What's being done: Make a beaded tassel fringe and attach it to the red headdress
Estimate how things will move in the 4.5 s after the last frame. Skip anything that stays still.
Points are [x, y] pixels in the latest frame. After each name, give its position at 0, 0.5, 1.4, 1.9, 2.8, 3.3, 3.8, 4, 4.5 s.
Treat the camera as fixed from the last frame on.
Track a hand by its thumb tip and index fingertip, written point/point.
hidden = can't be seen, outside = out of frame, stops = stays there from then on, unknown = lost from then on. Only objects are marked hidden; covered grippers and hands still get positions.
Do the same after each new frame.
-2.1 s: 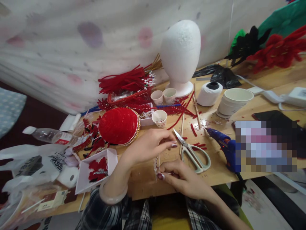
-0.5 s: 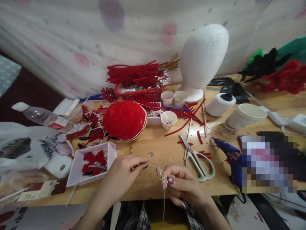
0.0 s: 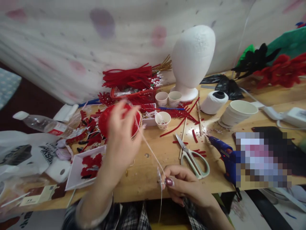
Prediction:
small beaded tassel with white cord: [161, 177] [155, 170] [143, 170] [135, 162] [141, 169] [149, 173] [148, 162] [148, 163] [151, 172]
left hand: [141, 129]/[144, 112] [132, 155]/[135, 156] [141, 177]/[144, 180] [134, 167]/[137, 163] [138, 173]/[141, 172] [145, 178]/[147, 178] [144, 171]/[149, 164] [145, 170]/[150, 160] [145, 166]/[148, 157]
right hand: [165, 180]/[161, 186] [159, 173]/[157, 180] [145, 179]/[146, 184] [139, 169]/[136, 172] [146, 172]/[143, 174] [150, 170]/[153, 179] [152, 167]/[154, 174] [154, 167]/[154, 171] [155, 175]/[154, 179]

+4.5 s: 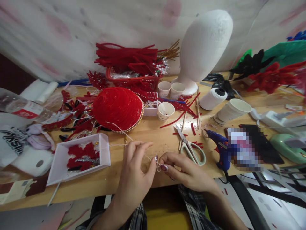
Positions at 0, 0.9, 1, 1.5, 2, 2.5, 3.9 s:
small beaded tassel with white cord: [157, 163] [159, 157] [158, 154] [157, 153] [157, 156] [157, 156] [161, 160]
left hand: [151, 157]/[155, 148] [153, 163]/[158, 158] [152, 161]/[158, 157] [151, 160]/[154, 152] [160, 161]/[156, 159] [160, 162]/[161, 166] [157, 166]/[162, 170]
right hand: [162, 166]/[160, 170] [162, 161]/[159, 163] [162, 160]/[159, 161] [163, 159]/[159, 160] [162, 161]/[159, 162] [161, 163]/[158, 164] [163, 160]/[165, 163]

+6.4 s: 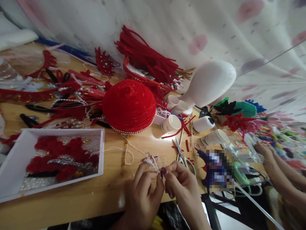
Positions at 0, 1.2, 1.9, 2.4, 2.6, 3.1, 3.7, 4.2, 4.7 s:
small beaded tassel with white cord: [155, 164] [162, 169] [168, 170] [167, 168] [169, 169] [172, 170] [177, 166] stops
left hand: [156, 175]/[160, 180] [161, 175]/[166, 184] [167, 176]/[173, 182] [167, 176]/[170, 181] [168, 176]/[171, 183] [167, 176]/[170, 181] [169, 175]/[180, 172] [174, 171]/[181, 170] [170, 170]/[175, 169]
right hand: [163, 166]/[166, 178] [170, 174]/[165, 178] [173, 175]/[168, 177] [175, 174]/[169, 174] [175, 172]/[171, 175] [177, 174]/[172, 178] [181, 166]/[171, 171] stops

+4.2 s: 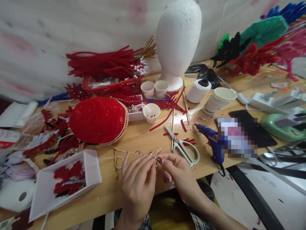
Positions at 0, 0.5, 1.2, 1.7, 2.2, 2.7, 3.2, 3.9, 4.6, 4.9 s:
small beaded tassel with white cord: [157, 156] [156, 156] [153, 158] [155, 159] [153, 160] [154, 161] [151, 159] stops
left hand: [151, 163]/[156, 161] [149, 163]/[154, 160] [149, 163]/[152, 166] [149, 166]/[153, 168] [149, 166]/[150, 165] [146, 165]/[151, 165] [145, 161]/[148, 162] [143, 161]/[147, 165] [139, 176]/[137, 178] [142, 162]/[135, 170]
right hand: [157, 156]/[152, 162] [155, 157]/[153, 164] [154, 162]/[152, 165] [153, 165]/[152, 166] [155, 163]/[154, 166] [154, 164]/[152, 167] [152, 161]/[150, 165] [150, 158]/[153, 162] stops

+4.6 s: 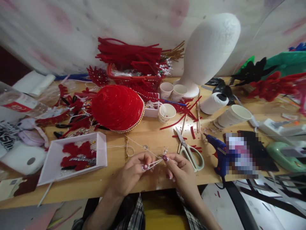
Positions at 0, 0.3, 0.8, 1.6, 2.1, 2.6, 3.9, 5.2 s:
small beaded tassel with white cord: [164, 155] [162, 155] [168, 154] [170, 154] [177, 150] [173, 150] [173, 150] [166, 152]
left hand: [153, 167]/[149, 169] [154, 156]/[145, 162] [155, 162]/[144, 156] [157, 164]/[151, 162] [147, 166]/[141, 164] [149, 161]/[148, 165] [141, 146]/[144, 147] [163, 157]/[164, 161]
right hand: [164, 155]/[160, 160] [164, 154]/[161, 159] [167, 153]/[165, 156] [170, 153]/[167, 156] [176, 148]/[173, 151] [174, 150]/[170, 151] [174, 149]/[171, 154] [170, 153]/[166, 158]

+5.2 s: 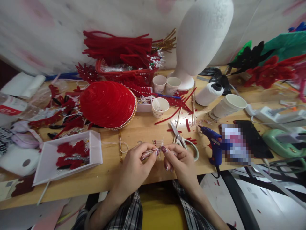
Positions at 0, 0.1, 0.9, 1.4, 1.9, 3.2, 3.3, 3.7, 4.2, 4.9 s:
small beaded tassel with white cord: [158, 146] [160, 147] [161, 147] [161, 149] [162, 148] [161, 153] [157, 157] [160, 161] [163, 165] [164, 164]
left hand: [156, 151]/[157, 155] [156, 151]/[157, 155] [158, 150]/[156, 150] [159, 153]/[154, 151] [151, 148]/[143, 152] [144, 148]/[144, 160] [149, 149]/[149, 162] [150, 153]/[150, 168] [149, 153]/[147, 167] [143, 149]/[140, 160]
right hand: [162, 147]/[159, 152] [162, 147]/[159, 152] [162, 148]/[160, 152] [162, 150]/[159, 154] [164, 146]/[161, 151] [164, 155]/[162, 154] [162, 159]/[161, 156] [167, 160]/[157, 158] [164, 161]/[158, 160] [166, 163]/[161, 158]

